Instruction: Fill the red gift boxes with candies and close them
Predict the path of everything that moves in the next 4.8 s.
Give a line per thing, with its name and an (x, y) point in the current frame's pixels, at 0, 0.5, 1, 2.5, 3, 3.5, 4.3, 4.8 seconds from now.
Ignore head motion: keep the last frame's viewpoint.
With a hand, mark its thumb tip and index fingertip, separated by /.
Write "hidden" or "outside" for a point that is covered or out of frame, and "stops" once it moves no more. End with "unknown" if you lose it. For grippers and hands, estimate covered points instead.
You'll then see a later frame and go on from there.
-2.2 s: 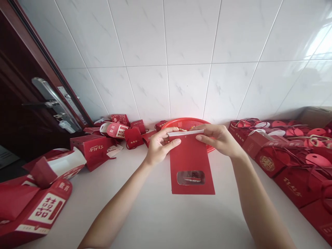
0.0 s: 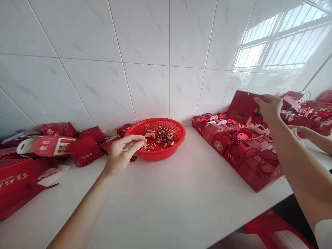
red gift box with clear window: (244, 107) (242, 115) (240, 123) stops
left hand: (146, 142)/(145, 140) (149, 145)/(148, 145) (149, 148)/(149, 147) unknown

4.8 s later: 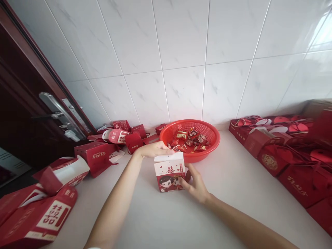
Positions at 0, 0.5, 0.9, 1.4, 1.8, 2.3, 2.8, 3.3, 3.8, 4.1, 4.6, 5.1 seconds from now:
handful of wrapped candies: hidden hidden hidden (204, 142) (205, 143) (199, 146) (192, 143) (192, 140) (186, 146) (185, 140) (202, 125) (201, 125)
right hand: (179, 177)/(179, 168) (198, 142)/(197, 142) (196, 142)/(195, 138) (194, 135)/(195, 135) (196, 141)/(197, 140) (194, 155)/(197, 148) (187, 145)/(192, 144) (187, 137)/(194, 139) (181, 147)/(185, 148) (180, 140)/(184, 142) (199, 120)/(203, 123) (199, 120)/(202, 123)

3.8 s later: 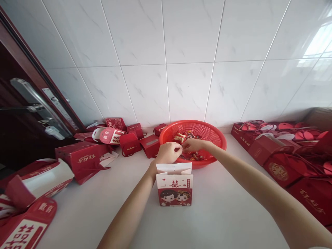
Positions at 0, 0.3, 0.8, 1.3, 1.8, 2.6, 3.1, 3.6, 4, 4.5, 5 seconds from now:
gift box with cartoon couple: (175, 187) (175, 187) (175, 187) (175, 187) (175, 187) (175, 187) (175, 187) (175, 187) (175, 187) (184, 190) (188, 188)
handful of wrapped candies: (189, 150) (189, 145) (210, 129) (208, 128) (211, 130) (212, 131) (214, 131) (209, 147) (212, 179) (211, 195) (215, 191)
small wrapped candy: hidden hidden hidden hidden hidden hidden (191, 133) (181, 144) hidden hidden hidden
left hand: (181, 148)/(183, 152) (182, 149)/(184, 151) (191, 150)/(198, 148) (196, 155)/(202, 153) (198, 142)/(196, 145) (201, 156)/(200, 156) (197, 137)/(196, 138) (184, 149)/(180, 144) (184, 166)/(184, 162) (191, 162)/(192, 161) (192, 159)/(194, 157)
right hand: (184, 151)/(188, 153) (184, 144)/(188, 146) (207, 123)/(210, 127) (206, 123)/(209, 126) (208, 123)/(209, 125) (210, 127)/(211, 128) (211, 125)/(212, 126) (205, 142)/(207, 140) (206, 178)/(204, 178) (207, 197)/(188, 191) (211, 194)/(194, 191)

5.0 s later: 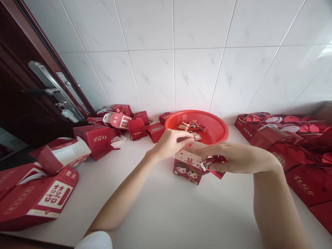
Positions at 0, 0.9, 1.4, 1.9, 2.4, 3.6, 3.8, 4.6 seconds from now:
gift box with cartoon couple: (189, 165) (190, 163) (193, 163) (193, 164) (193, 162) (197, 143) (197, 142) (199, 150)
handful of wrapped candies: (214, 166) (216, 146) (198, 142) (195, 143) hidden hidden hidden hidden
left hand: (194, 140)/(196, 139) (190, 144)/(193, 143) (190, 154)/(196, 138) (190, 154)/(197, 141) (191, 153)/(196, 140) (189, 130)/(184, 113) (189, 129)/(185, 114) (189, 132)/(189, 128)
right hand: (210, 168)/(195, 166) (211, 143)/(208, 145) (198, 137)/(191, 139) (194, 136)/(188, 137) (195, 137)/(190, 138) (207, 128)/(208, 134) (208, 129)/(206, 133) (214, 126)/(206, 130)

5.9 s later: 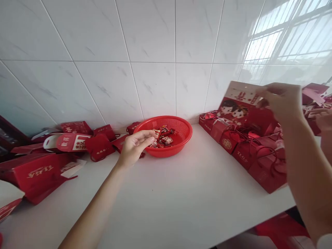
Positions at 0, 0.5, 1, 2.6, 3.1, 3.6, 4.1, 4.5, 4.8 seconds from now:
gift box with cartoon couple: (239, 105) (256, 122) (257, 122) hidden hidden hidden hidden (243, 123) (243, 123)
red gift box with white interior: (8, 199) (8, 199) (8, 199) outside (12, 212) (58, 204) (100, 190) (158, 172) (161, 175)
left hand: (156, 137)/(155, 134) (162, 143)/(163, 142) (164, 144)/(163, 144) outside unknown
right hand: (251, 89)/(252, 95) (268, 114)/(268, 116) (266, 114)/(267, 116) outside outside outside (156, 211)/(153, 216) (169, 163)/(162, 154) (173, 169)/(170, 164)

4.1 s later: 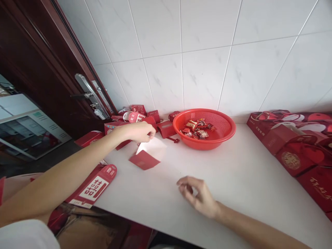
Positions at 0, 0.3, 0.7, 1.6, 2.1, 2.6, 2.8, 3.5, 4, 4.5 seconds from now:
red gift box with white interior: (147, 154) (189, 157) (191, 161) stops
left hand: (144, 141)/(149, 143) (176, 145)/(193, 142) (173, 149)/(188, 139) (190, 144)/(192, 140) (202, 129)/(202, 129) (203, 139)/(207, 133) (201, 144)/(210, 134) (209, 122)/(211, 124) (200, 142)/(208, 137) (199, 135)/(202, 137)
right hand: (181, 188)/(178, 190) (201, 153)/(196, 143) (204, 161)/(201, 155) (204, 121)/(206, 124) (208, 121)/(209, 123) (208, 122)/(208, 123) (208, 122)/(208, 124) (209, 120)/(209, 122) (211, 120)/(213, 118) (211, 120)/(212, 118)

